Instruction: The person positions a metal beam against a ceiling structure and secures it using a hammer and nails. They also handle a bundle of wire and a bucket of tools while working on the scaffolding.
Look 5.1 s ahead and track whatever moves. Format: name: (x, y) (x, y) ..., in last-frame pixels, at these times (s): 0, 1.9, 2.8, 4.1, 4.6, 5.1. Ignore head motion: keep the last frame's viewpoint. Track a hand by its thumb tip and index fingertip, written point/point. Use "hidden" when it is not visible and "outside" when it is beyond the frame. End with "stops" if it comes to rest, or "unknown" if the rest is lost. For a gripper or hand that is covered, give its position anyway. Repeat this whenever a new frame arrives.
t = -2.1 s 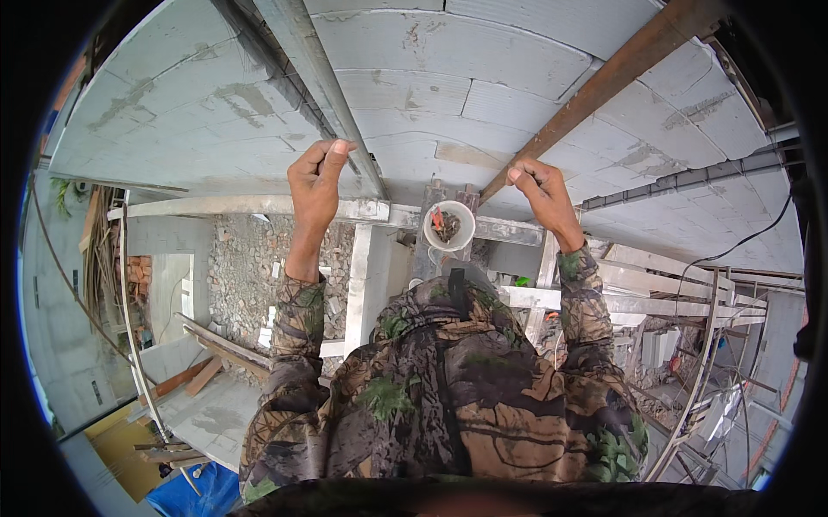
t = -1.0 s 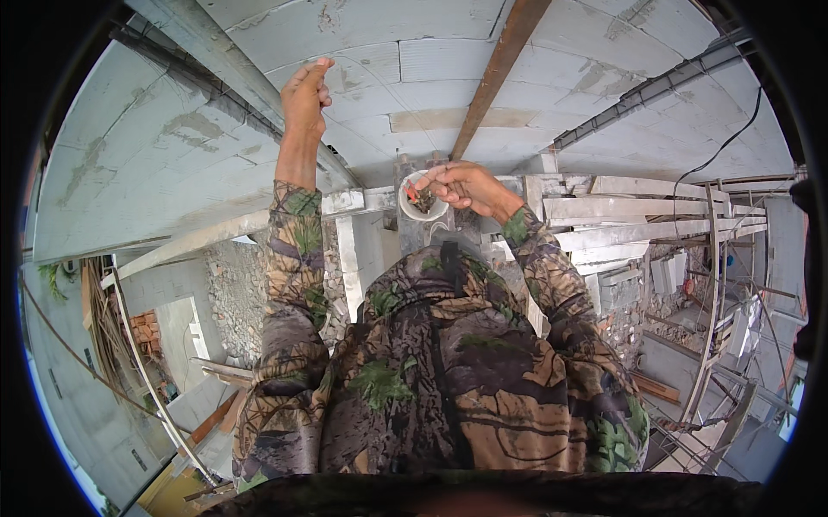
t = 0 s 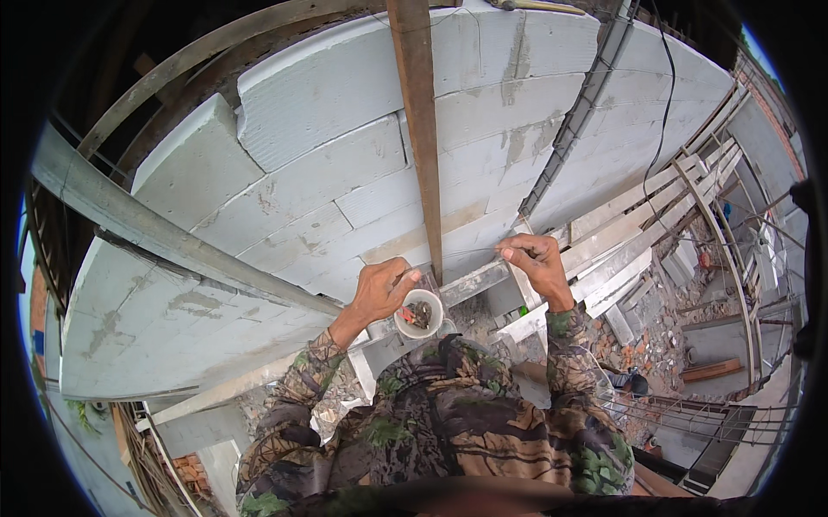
thin metal tie wire: (459, 252) (568, 14) (549, 48) (462, 17) (450, 25) (459, 17)
left hand: (415, 270)/(407, 269) (485, 2)/outside outside outside (435, 3)/(435, 5) outside
right hand: (498, 258)/(491, 256) (646, 69)/(636, 54) (620, 89)/(615, 82) (482, 33)/(483, 32) (477, 34)/(472, 30) (480, 16)/(480, 14)

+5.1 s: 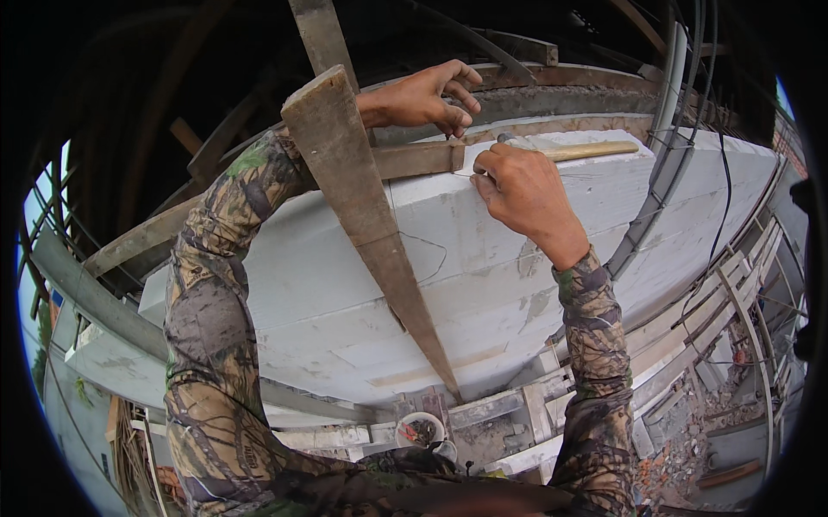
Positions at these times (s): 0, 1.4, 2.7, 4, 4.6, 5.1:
thin metal tie wire: (463, 174) (471, 154) (491, 140) (485, 144) (490, 140) (491, 140)
left hand: (468, 114)/(469, 95) (478, 159)/(470, 151) (474, 157)/(469, 147) (468, 163)/(471, 144) (470, 150)/(469, 141) (468, 153)/(472, 138)
right hand: (486, 179)/(487, 174) (484, 174)/(486, 178) (511, 141)/(521, 141) (500, 145)/(501, 142) (500, 129)/(505, 127) (505, 124)/(507, 122)

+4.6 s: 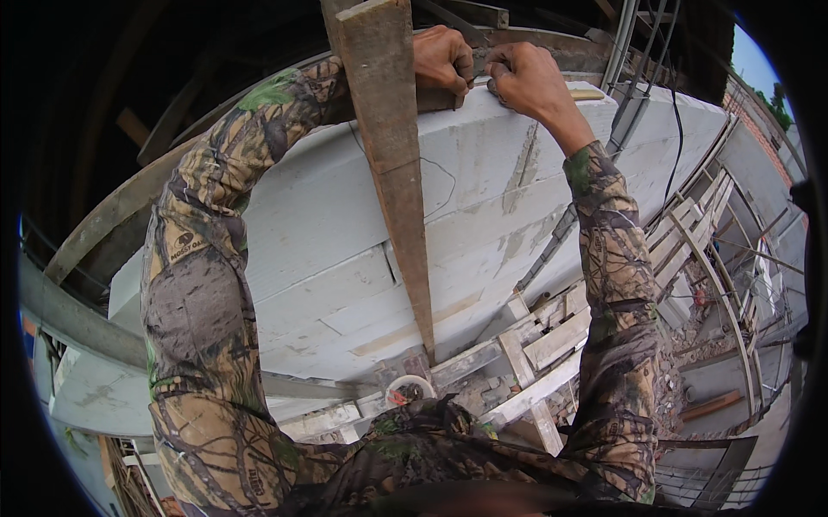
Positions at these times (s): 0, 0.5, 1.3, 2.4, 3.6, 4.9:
thin metal tie wire: (480, 80) (479, 82) (475, 80) (469, 78) (469, 69) (489, 123)
left hand: (458, 90)/(455, 83) (457, 94)/(457, 81) (452, 98)/(471, 64) (451, 104)/(451, 82) (391, 75)/(396, 61) (335, 103)/(301, 101)
right hand: (495, 68)/(496, 68) (495, 66)/(493, 66) (496, 78)/(499, 76) (471, 78)/(471, 86) (490, 62)/(483, 68) (530, 86)/(524, 93)

